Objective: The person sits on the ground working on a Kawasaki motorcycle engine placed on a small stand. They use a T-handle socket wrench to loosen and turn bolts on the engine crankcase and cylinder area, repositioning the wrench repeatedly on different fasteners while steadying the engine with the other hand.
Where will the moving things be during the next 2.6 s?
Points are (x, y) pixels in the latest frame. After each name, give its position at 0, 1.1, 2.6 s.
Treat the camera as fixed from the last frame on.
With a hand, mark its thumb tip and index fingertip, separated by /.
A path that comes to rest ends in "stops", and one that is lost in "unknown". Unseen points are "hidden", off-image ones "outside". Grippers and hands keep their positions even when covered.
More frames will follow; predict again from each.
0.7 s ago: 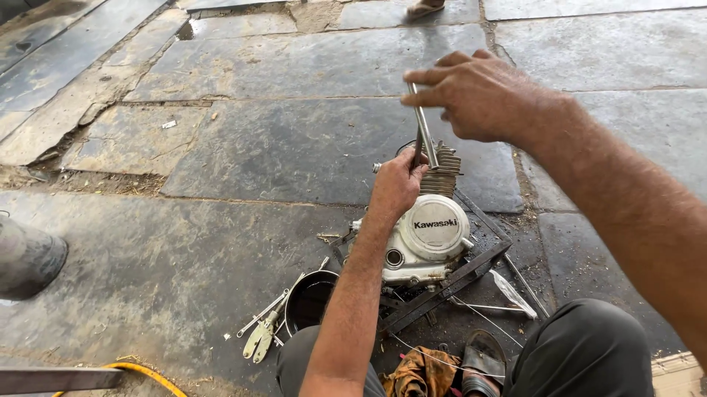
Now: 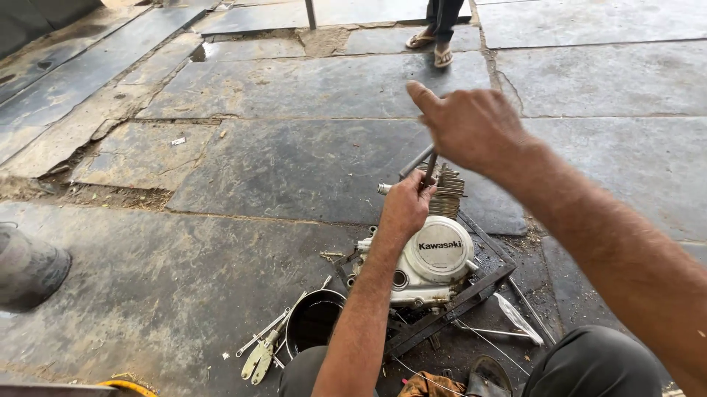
right hand: (423, 134)/(425, 96) (456, 143)/(401, 127) (427, 120)/(418, 97)

